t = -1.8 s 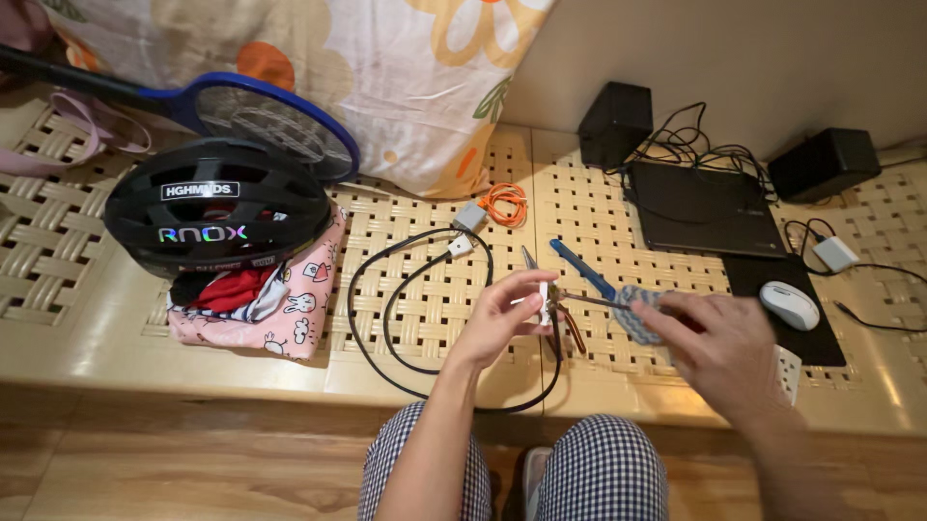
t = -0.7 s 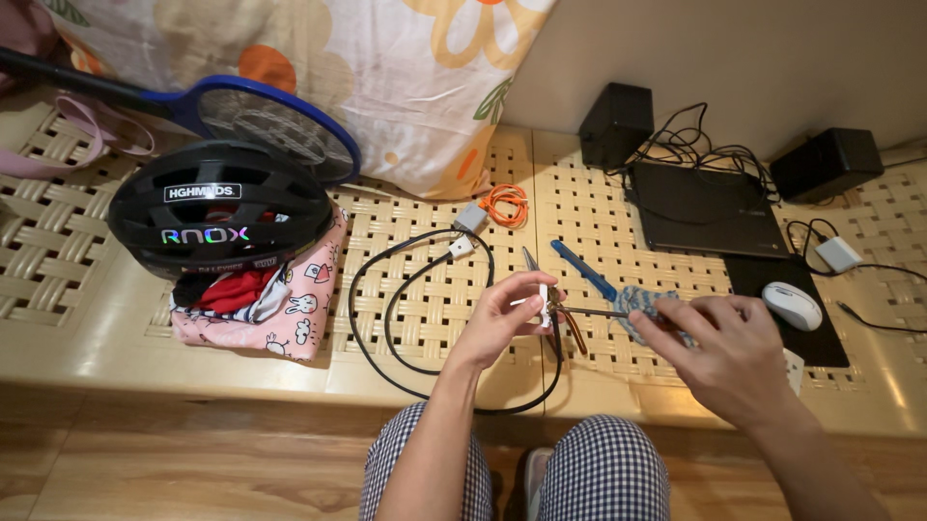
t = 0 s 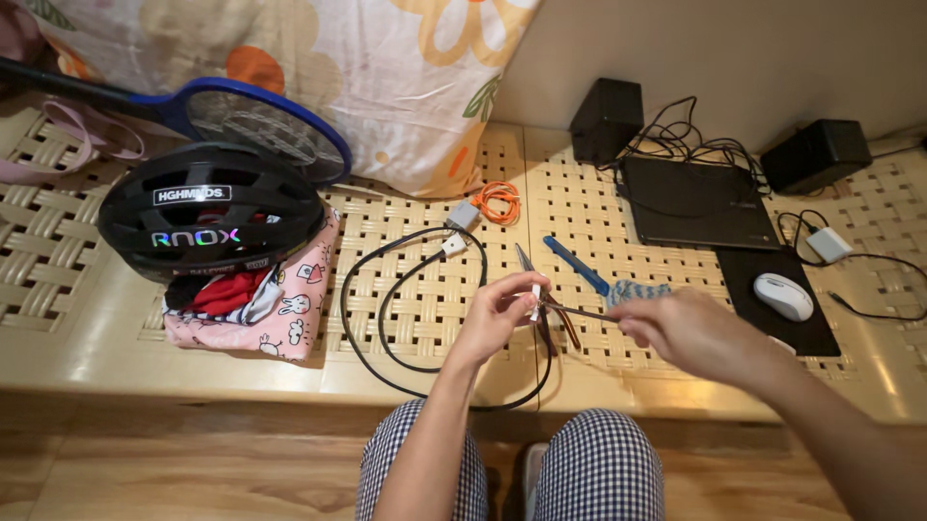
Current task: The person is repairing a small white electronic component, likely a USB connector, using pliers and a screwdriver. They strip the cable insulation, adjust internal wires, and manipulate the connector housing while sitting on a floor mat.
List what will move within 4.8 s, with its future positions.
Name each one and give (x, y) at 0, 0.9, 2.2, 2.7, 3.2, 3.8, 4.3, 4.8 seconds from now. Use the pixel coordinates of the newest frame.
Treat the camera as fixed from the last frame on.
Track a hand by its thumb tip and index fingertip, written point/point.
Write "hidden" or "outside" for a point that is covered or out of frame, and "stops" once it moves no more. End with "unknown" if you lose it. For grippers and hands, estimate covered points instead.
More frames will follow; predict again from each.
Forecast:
white plug body with black cord: (537, 301) (537, 298) (527, 291) (526, 292) (531, 294) (489, 265) (517, 285) (528, 281)
screwdriver with dark red handle: (637, 321) (634, 325) (623, 304) (617, 308) (632, 315) (573, 296) (575, 291) (581, 278)
left hand: (534, 298)/(545, 284) (533, 297)/(543, 283) (520, 286)/(531, 269) (521, 288)/(530, 270) (530, 295)/(540, 281) (488, 270)/(487, 249) (512, 306)/(514, 262) (528, 302)/(523, 259)
right hand: (626, 330)/(612, 318) (619, 344)/(610, 321) (650, 312)/(631, 296) (632, 310)/(623, 300) (612, 321)/(618, 309) (574, 312)/(578, 299) (514, 304)/(509, 301) (544, 311)/(562, 305)

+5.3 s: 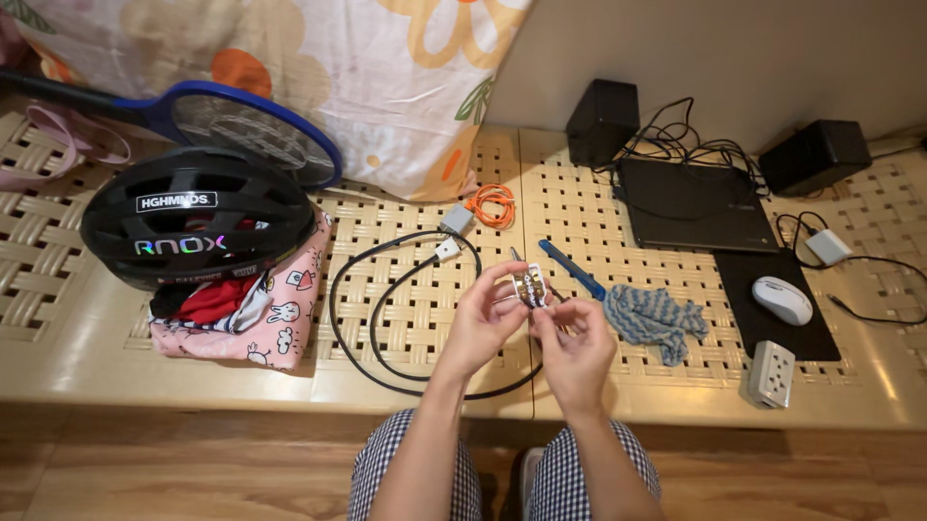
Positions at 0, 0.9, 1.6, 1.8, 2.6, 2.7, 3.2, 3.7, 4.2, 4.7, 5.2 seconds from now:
white plug body with black cord: (530, 288) (526, 285) (515, 286) (515, 285) (512, 295) (512, 298) (512, 307) (500, 295) (504, 294) (505, 302) (512, 303)
small white plug cover: (511, 307) (511, 307) (511, 307) (530, 306) (535, 276) (521, 290) (513, 307) (494, 298) (507, 301) (511, 309) (518, 308)
left hand: (529, 308)/(526, 265) (525, 303)/(521, 261) (525, 301)/(514, 267) (517, 301)/(514, 268) (503, 302)/(510, 271) (506, 303)/(514, 274) (520, 302)/(519, 287) (499, 293)/(503, 272) (499, 291)/(507, 273) (495, 294)/(511, 276) (508, 292)/(503, 296)
right hand: (540, 313)/(556, 304) (541, 313)/(550, 309) (552, 298)/(555, 295) (533, 303)/(532, 292) (547, 300)/(544, 260) (538, 316)/(529, 270) (518, 335)/(508, 289) (505, 317)/(522, 306) (511, 309)/(527, 301) (506, 327)/(524, 318) (532, 303)/(521, 330)

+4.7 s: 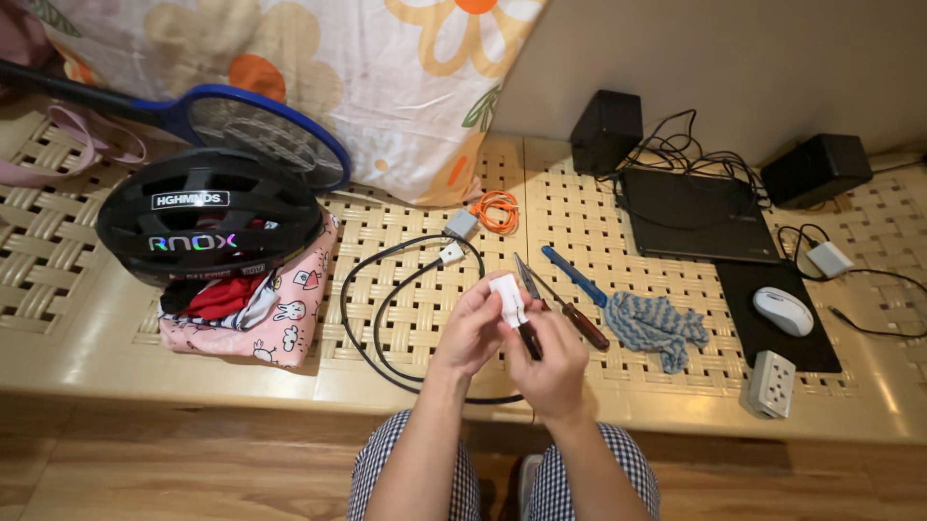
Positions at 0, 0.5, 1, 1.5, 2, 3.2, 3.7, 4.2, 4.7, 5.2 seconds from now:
white plug body with black cord: (507, 301) (514, 303) (520, 310) (518, 300) (524, 294) (523, 297) (513, 295) (513, 298) (518, 298) (523, 301)
small white plug cover: (511, 297) (516, 300) (522, 309) (522, 297) (531, 287) (525, 292) (516, 291) (518, 293) (524, 291) (528, 292)
left hand: (496, 293)/(513, 275) (510, 292)/(505, 296) (515, 297)/(516, 300) (517, 280)/(524, 288) (521, 283)/(529, 289) (523, 287)/(525, 286) (516, 284)/(519, 280) (513, 309)/(520, 286) stops
right hand: (507, 326)/(525, 317) (533, 303)/(522, 329) (538, 306)/(531, 326) (550, 297)/(534, 303) (552, 302)/(546, 289) (542, 303)/(546, 289) (537, 320)/(530, 294) (520, 314)/(526, 300) (532, 315)/(539, 291) (542, 308)/(547, 289)

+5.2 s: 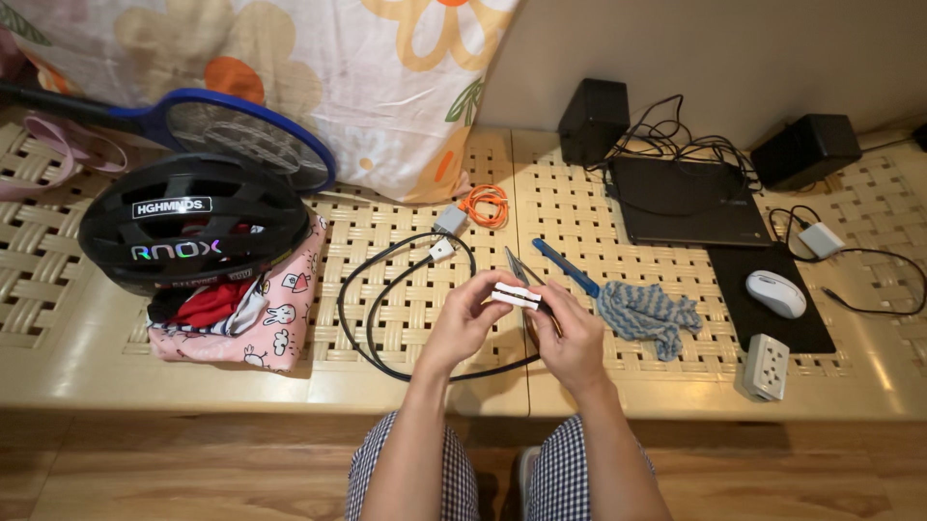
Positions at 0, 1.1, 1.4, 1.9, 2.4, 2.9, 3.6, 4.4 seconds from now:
white plug body with black cord: (514, 300) (478, 272) (444, 259) (390, 255) (421, 260) (479, 272) (498, 279) (501, 273)
screwdriver with dark red handle: (539, 281) (539, 281) (539, 281) (539, 281) (539, 281) (539, 281) (591, 309) hidden
small white plug cover: (517, 291) (516, 266) (491, 294) (492, 299) (492, 299) (492, 299) hidden hidden
left hand: (509, 306)/(517, 284) (489, 273)/(482, 257) (434, 257)/(443, 245) (360, 255)/(384, 238) (398, 257)/(418, 245) (462, 264)/(477, 251) (480, 268)/(497, 253) (486, 266)/(500, 250)
right hand: (533, 306)/(537, 287) (532, 279)/(527, 271) (517, 305)/(504, 300) (436, 412)/(409, 406) (448, 408)/(414, 403) (502, 386)/(499, 376) (587, 307)/(582, 292) (619, 330)/(611, 319)

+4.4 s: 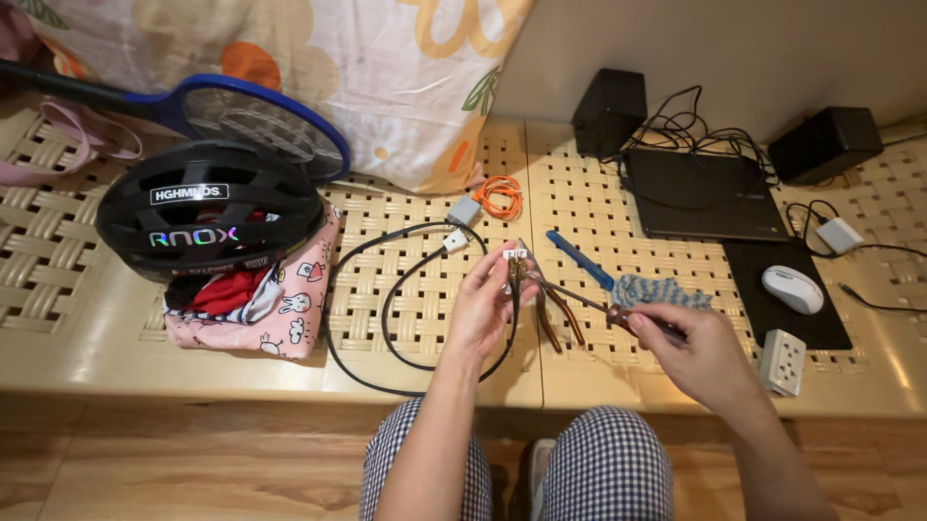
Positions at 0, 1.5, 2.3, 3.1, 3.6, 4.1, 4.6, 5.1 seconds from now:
left hand: (501, 259)/(515, 243) (506, 262)/(517, 248) (519, 270)/(525, 254) (518, 270)/(523, 254) (511, 265)/(519, 250) (513, 266)/(520, 252) (519, 274)/(522, 258) (518, 276)/(521, 264)
right hand: (636, 325)/(627, 313) (603, 322)/(623, 289) (559, 302)/(571, 301) (552, 288)/(558, 290) (552, 294)/(557, 292) (547, 295)/(554, 303) (542, 299)/(550, 295) (548, 305)/(547, 298)

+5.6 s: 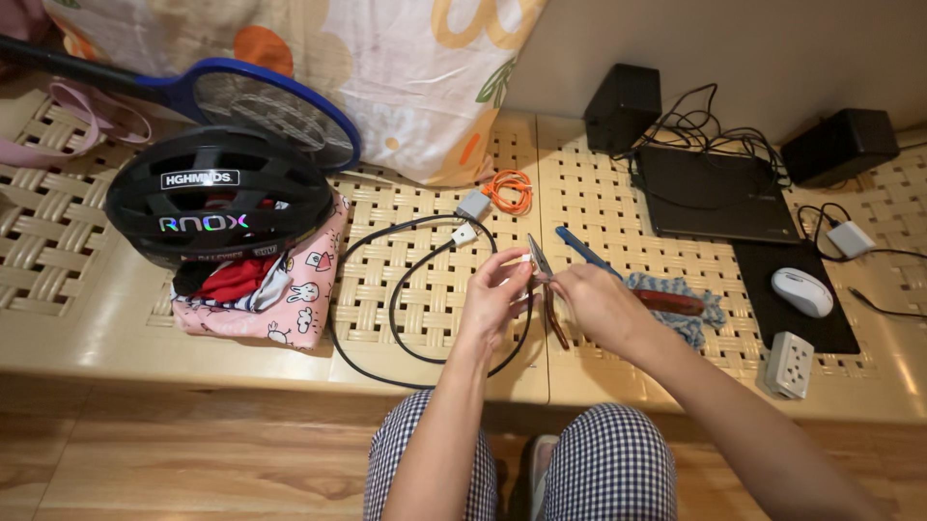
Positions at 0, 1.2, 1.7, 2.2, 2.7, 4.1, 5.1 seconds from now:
screwdriver with dark red handle: (623, 294) (624, 288) (642, 305) (639, 320) stops
left hand: (526, 267)/(527, 254) (529, 268)/(530, 256) (512, 257)/(521, 245) (505, 254)/(515, 240) (522, 269)/(524, 240) (527, 272)/(525, 224) (528, 279)/(524, 231)
right hand: (552, 289)/(555, 283) (552, 283)/(545, 280) (592, 281)/(586, 273) (521, 304)/(533, 288) (526, 296)/(532, 286) (544, 293)/(544, 286) (548, 282)/(551, 276)

